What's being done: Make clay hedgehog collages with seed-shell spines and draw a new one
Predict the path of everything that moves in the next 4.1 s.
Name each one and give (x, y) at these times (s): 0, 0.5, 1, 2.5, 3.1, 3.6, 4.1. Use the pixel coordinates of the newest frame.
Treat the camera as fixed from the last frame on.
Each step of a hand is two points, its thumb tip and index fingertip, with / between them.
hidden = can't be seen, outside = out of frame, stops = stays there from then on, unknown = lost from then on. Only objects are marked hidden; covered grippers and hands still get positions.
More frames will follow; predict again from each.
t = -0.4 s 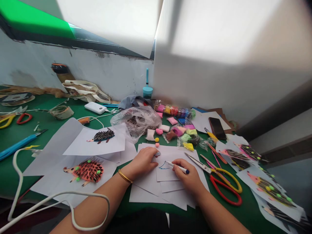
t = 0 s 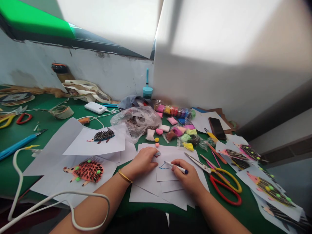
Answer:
white marker with blue end: (176, 167) (179, 166) (179, 166) (180, 166) (182, 170) (185, 165) (184, 171)
right hand: (174, 166)/(172, 165) (176, 165)/(174, 165) (176, 165)/(174, 166) (177, 164)/(175, 166) (180, 167)/(179, 170) (181, 164)/(179, 163) (181, 171)/(178, 170)

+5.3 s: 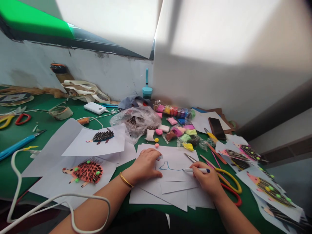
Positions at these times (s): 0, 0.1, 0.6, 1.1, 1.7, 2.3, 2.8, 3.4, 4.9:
white marker with blue end: (196, 170) (199, 170) (180, 167) (177, 167) (184, 162) (195, 169) (197, 177) (195, 177) (201, 171)
right hand: (194, 168)/(192, 170) (195, 165)/(193, 168) (177, 167)/(174, 164) (174, 167)/(171, 164) (181, 162)/(179, 159) (192, 168)/(189, 165) (193, 175)/(191, 173) (192, 174)/(189, 173) (197, 168)/(194, 164)

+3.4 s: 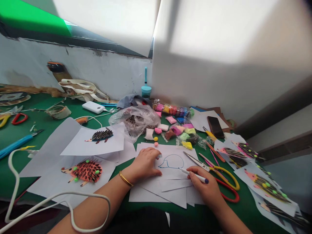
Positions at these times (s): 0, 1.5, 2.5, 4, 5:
white marker with blue end: (194, 175) (200, 169) (186, 174) (186, 176) (187, 173)
right hand: (191, 172)/(188, 171) (196, 166)/(193, 162) (181, 171)/(178, 171) (181, 173)/(178, 175) (183, 170)/(180, 171)

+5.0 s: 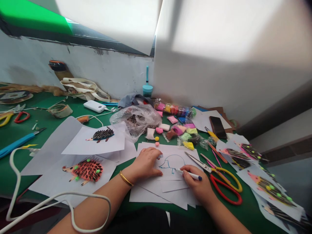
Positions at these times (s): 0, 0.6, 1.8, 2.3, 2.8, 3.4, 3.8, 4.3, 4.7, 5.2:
white marker with blue end: (189, 174) (195, 174) (195, 176) (196, 174) (197, 177) (197, 166) (185, 160) (178, 158) (184, 158) (178, 162)
left hand: (161, 177)/(163, 156) (161, 177)/(163, 156) (161, 177)/(163, 156) (161, 176)/(163, 157) (161, 176)/(163, 156) (160, 170)/(162, 153) (163, 160)/(161, 159) (163, 161)/(161, 160) (159, 155)/(158, 156) (159, 154)/(156, 158)
right hand: (184, 170)/(181, 171) (190, 170)/(187, 171) (191, 172)/(187, 175) (191, 169)/(188, 171) (192, 172)/(189, 175) (193, 165)/(191, 160) (187, 157)/(183, 158) (179, 154)/(177, 157) (180, 155)/(180, 156) (174, 161)/(172, 161)

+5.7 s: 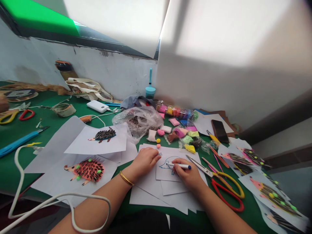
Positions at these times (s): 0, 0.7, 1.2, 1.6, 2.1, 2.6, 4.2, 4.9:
white marker with blue end: (179, 165) (188, 159) (187, 160) (181, 162) (179, 164) (179, 165) (176, 152) (173, 146)
clear marker cap: (160, 154) (159, 153) (160, 152) (163, 161) (166, 164) (168, 165) (169, 146) (165, 146)
left hand: (161, 156)/(157, 160) (160, 155)/(157, 159) (161, 155)/(158, 158) (164, 164)/(162, 162) (166, 165)/(161, 166) (168, 167)/(165, 169) (162, 181)/(165, 150) (155, 148)/(159, 144)
right hand: (175, 164)/(173, 164) (184, 156)/(183, 155) (186, 158)/(185, 157) (182, 161)/(180, 160) (179, 163)/(178, 163) (180, 164)/(178, 164) (185, 177)/(183, 164) (186, 155)/(180, 149)

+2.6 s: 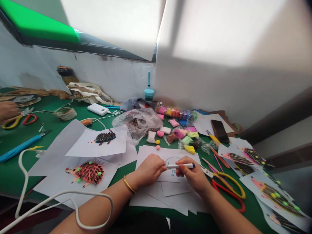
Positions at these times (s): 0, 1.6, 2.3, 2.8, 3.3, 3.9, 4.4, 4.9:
white marker with blue end: (178, 166) (176, 153) (172, 147) (171, 146) (173, 145) (170, 145) (172, 151) (185, 159)
clear marker cap: (167, 166) (168, 147) (164, 147) (165, 145) (166, 145) (164, 145) (166, 151) (174, 160)
small pink clay ball: (158, 148) (158, 148) (158, 148) (163, 150) (169, 153) hidden hidden (143, 155)
left hand: (167, 168)/(165, 170) (162, 182)/(165, 151) (155, 149)/(158, 145) (158, 146)/(158, 148) (172, 153)/(169, 156) (157, 144)/(158, 141) (164, 152)/(164, 151) (172, 164)/(168, 166)
right hand: (179, 165)/(178, 165) (185, 178)/(183, 165) (186, 155)/(179, 150) (183, 150)/(179, 146) (169, 160)/(167, 149) (176, 148)/(175, 145) (177, 153)/(176, 152) (181, 153)/(181, 160)

